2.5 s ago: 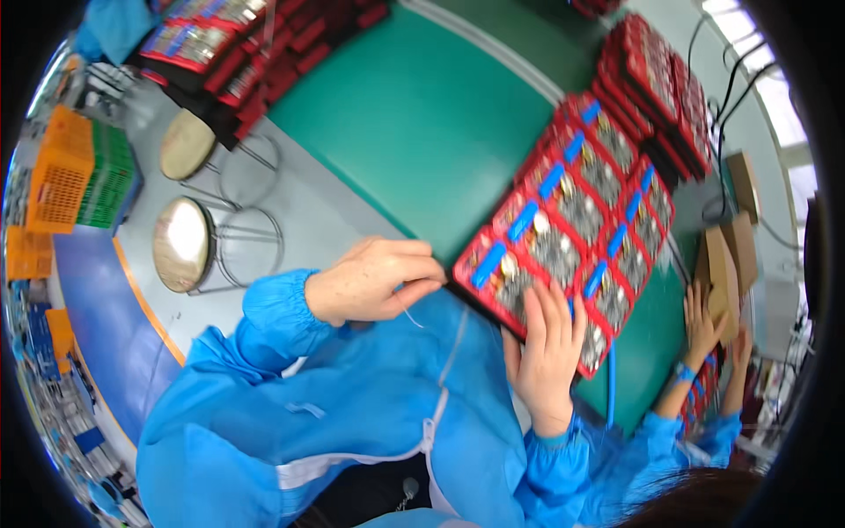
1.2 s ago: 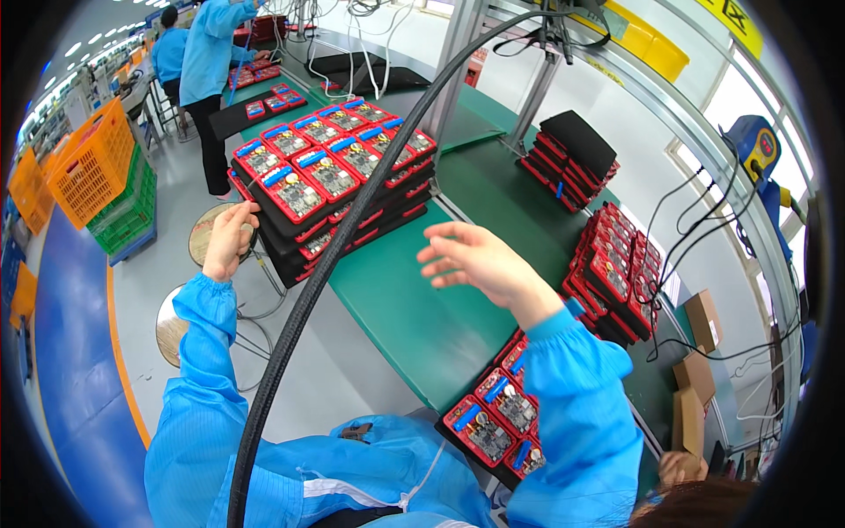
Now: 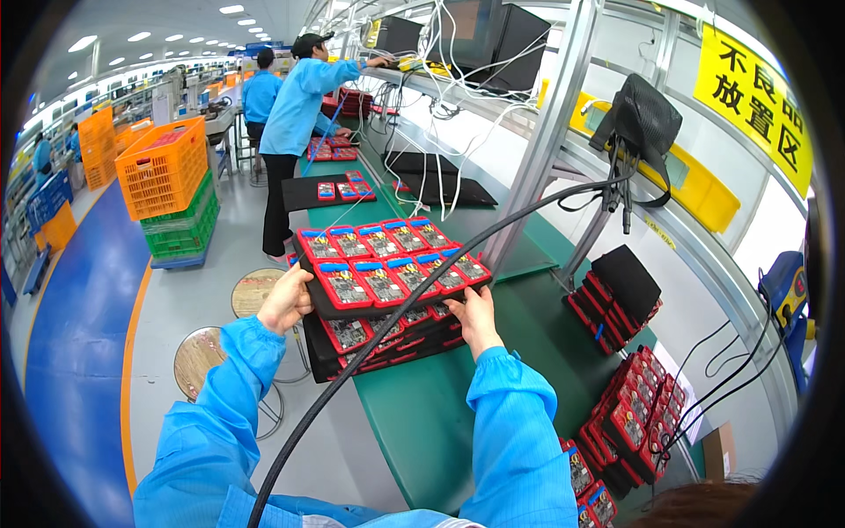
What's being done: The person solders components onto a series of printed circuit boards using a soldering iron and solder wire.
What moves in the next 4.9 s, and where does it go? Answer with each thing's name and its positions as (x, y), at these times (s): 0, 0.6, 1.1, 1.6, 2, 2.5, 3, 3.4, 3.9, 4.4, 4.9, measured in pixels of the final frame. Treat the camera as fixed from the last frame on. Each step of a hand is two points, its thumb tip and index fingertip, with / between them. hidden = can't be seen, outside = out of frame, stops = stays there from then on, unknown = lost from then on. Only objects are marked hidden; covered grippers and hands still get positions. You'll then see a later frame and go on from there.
black foam tray of red-cased circuit boards: (389, 264) (399, 277) (446, 326) (529, 489) (524, 521) (527, 524) (531, 527) (542, 525) stops
thin solder wire: hidden (306, 250) hidden hidden hidden hidden (438, 483) (451, 491) (486, 440) (508, 401) (529, 405)
left hand: (310, 275)/(317, 264) (306, 289)/(313, 253) (321, 338)/(325, 292) (430, 504)/(443, 460) outside/(452, 527) outside (485, 474)/(499, 471) (494, 488)/(506, 482) (497, 419)/(493, 436) (506, 407)/(515, 416) (513, 404)/(513, 419)
right hand: (469, 286)/(469, 280) (482, 308)/(497, 291) (554, 370)/(577, 343) (616, 525)/(639, 502) outside/(617, 515) outside outside outside unknown

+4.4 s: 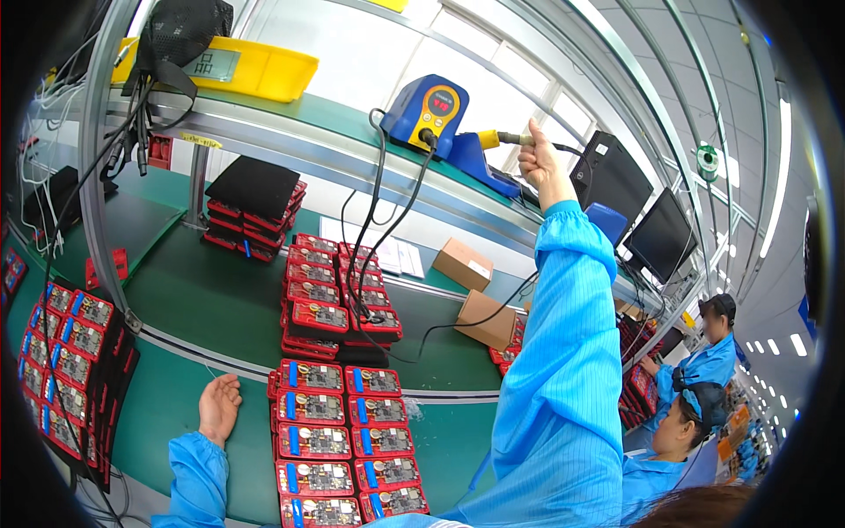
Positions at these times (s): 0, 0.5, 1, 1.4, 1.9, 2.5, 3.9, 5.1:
soldering iron: (526, 140) (562, 163) (559, 304) (394, 403) (370, 379) (370, 375) (360, 384) (360, 382)
thin solder wire: (211, 374) (222, 367) (237, 359) (264, 385) (288, 382) (257, 374) (294, 381) (296, 375)
left hand: (215, 380)/(228, 381) (216, 374)/(227, 386) (232, 366)/(235, 370) (264, 389)/(261, 386) (298, 384)/(294, 373) (298, 381)/(300, 375) (288, 387)/(287, 380) (291, 381)/(289, 376)
right hand: (528, 119)/(527, 140) (577, 152)/(561, 156) (592, 300)/(569, 287) (375, 404)/(383, 390) (361, 373)/(367, 375) (361, 372)/(367, 371) (343, 383)/(353, 381) (343, 379)/(351, 378)

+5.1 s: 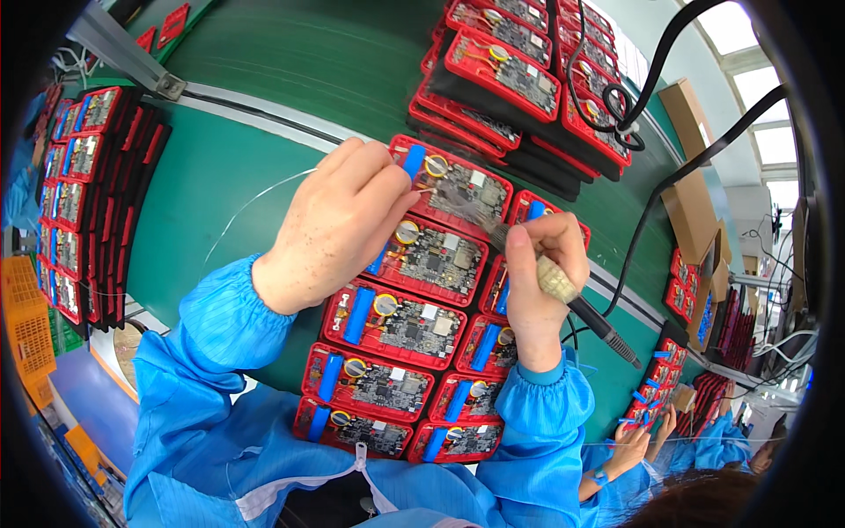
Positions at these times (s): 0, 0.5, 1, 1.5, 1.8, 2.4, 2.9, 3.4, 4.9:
soldering iron: (541, 267) (529, 262) (519, 258) (543, 286) (538, 290) (563, 314) (541, 403) (525, 417) (504, 349)
thin solder wire: (415, 190) (248, 213) (263, 201) (267, 186) (269, 194) (282, 185) (295, 179) (330, 329) (380, 271)
left hand: (400, 198)/(398, 192) (339, 186)/(325, 188) (340, 180)/(334, 177) (346, 159)/(338, 154) (347, 171)/(341, 166) (354, 171)/(351, 164) (284, 186)/(285, 179) (310, 331)/(306, 333) (362, 274)/(363, 274)
right hand: (507, 229)/(523, 236) (560, 268)/(564, 258) (556, 278)/(553, 248) (514, 287)/(533, 242) (538, 266)/(561, 217) (568, 293)/(552, 286) (529, 390)/(541, 357) (497, 382)/(519, 382) (472, 310)/(491, 316)

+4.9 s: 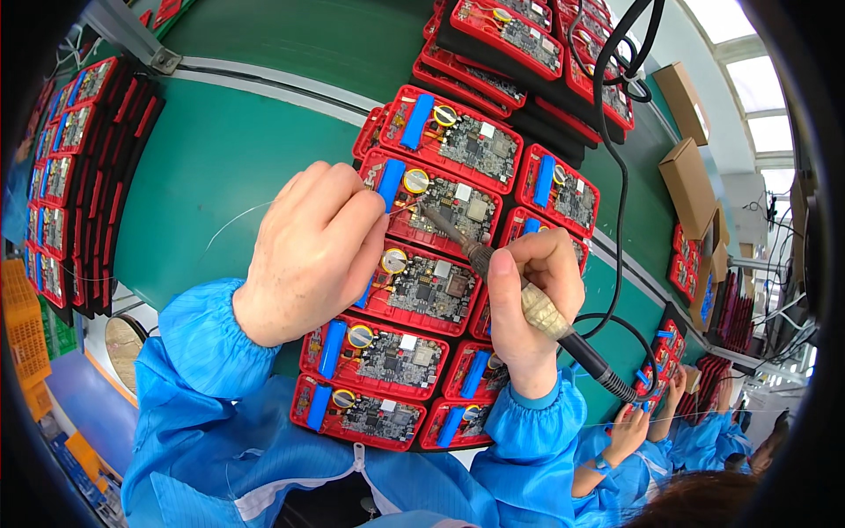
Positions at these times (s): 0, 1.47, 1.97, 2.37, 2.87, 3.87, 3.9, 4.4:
soldering iron: (528, 297) (507, 377) (503, 372) (541, 420) (480, 437) (468, 430) (468, 431) (486, 476)
thin solder wire: (389, 214) (369, 295) (376, 291) (303, 327) (333, 375) (344, 359) (344, 360) (329, 423)
left hand: (369, 219)/(371, 215) (353, 301)/(353, 303) (357, 296)/(355, 296) (293, 335)/(300, 327) (314, 378)/(314, 382) (329, 368)/(331, 366) (329, 369)/(331, 367) (311, 423)/(310, 427)
right hand: (491, 254)/(511, 261) (468, 337)/(488, 338) (466, 334)/(488, 336) (512, 392)/(528, 382) (444, 406)/(463, 406) (436, 402)/(451, 396) (435, 402)/(450, 396) (462, 461)/(478, 444)

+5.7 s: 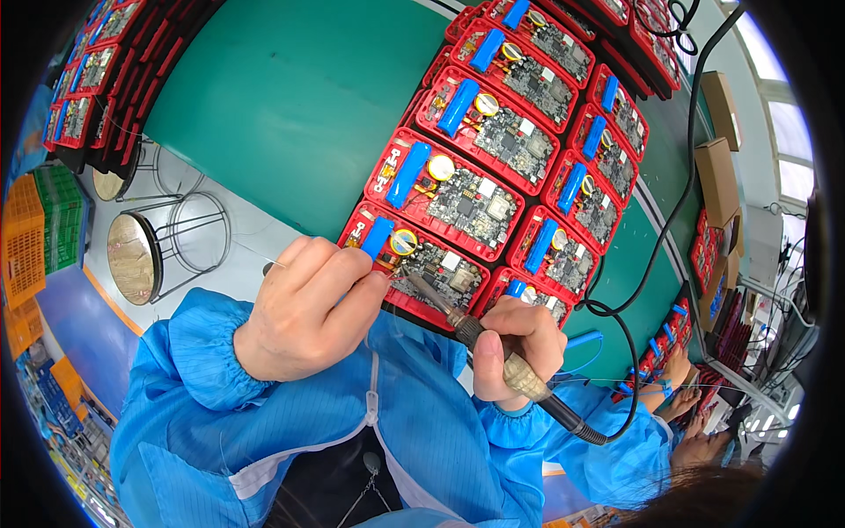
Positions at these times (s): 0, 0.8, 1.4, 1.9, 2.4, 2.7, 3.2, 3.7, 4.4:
soldering iron: (508, 366) (594, 403) (588, 390) (587, 384) (613, 376) (614, 356) (615, 349) stops
thin solder wire: (389, 276) (492, 340) (497, 336) (492, 331) (515, 316) (536, 287) (538, 274) stops
left hand: (365, 290)/(375, 281) (466, 338)/(489, 338) (474, 336)/(495, 330) (469, 330)/(490, 326) (490, 316)/(512, 313) (518, 287)/(533, 282) (518, 278)/(533, 270) (515, 275)/(529, 269) (513, 271)/(530, 265)
right hand: (472, 332)/(491, 325) (594, 381)/(589, 371) (573, 363)/(578, 362) (571, 358)/(575, 360) (604, 349)/(603, 348) (604, 324)/(606, 326) (602, 316)/(606, 320) stops

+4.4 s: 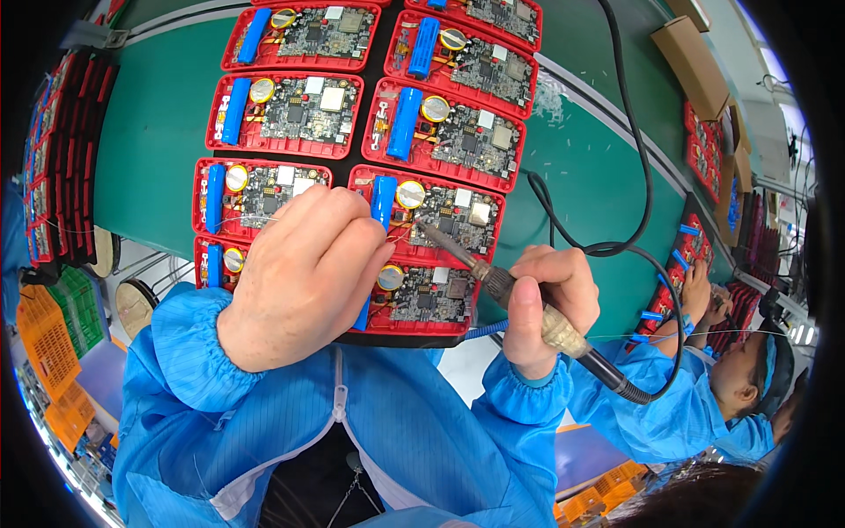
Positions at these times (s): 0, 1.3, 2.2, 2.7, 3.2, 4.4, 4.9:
soldering iron: (545, 319) (585, 220) (623, 126) (615, 134) (605, 133) (613, 68) (605, 70)
thin solder wire: (393, 240) hidden (435, 45) (444, 61) (446, 63) outside (463, 2)
right hand: (512, 276)/(526, 280) (545, 180)/(554, 190) (598, 78)/(599, 95) (585, 91)/(585, 106) (567, 92)/(572, 103) (581, 25)/(586, 47) (573, 28)/(579, 48)

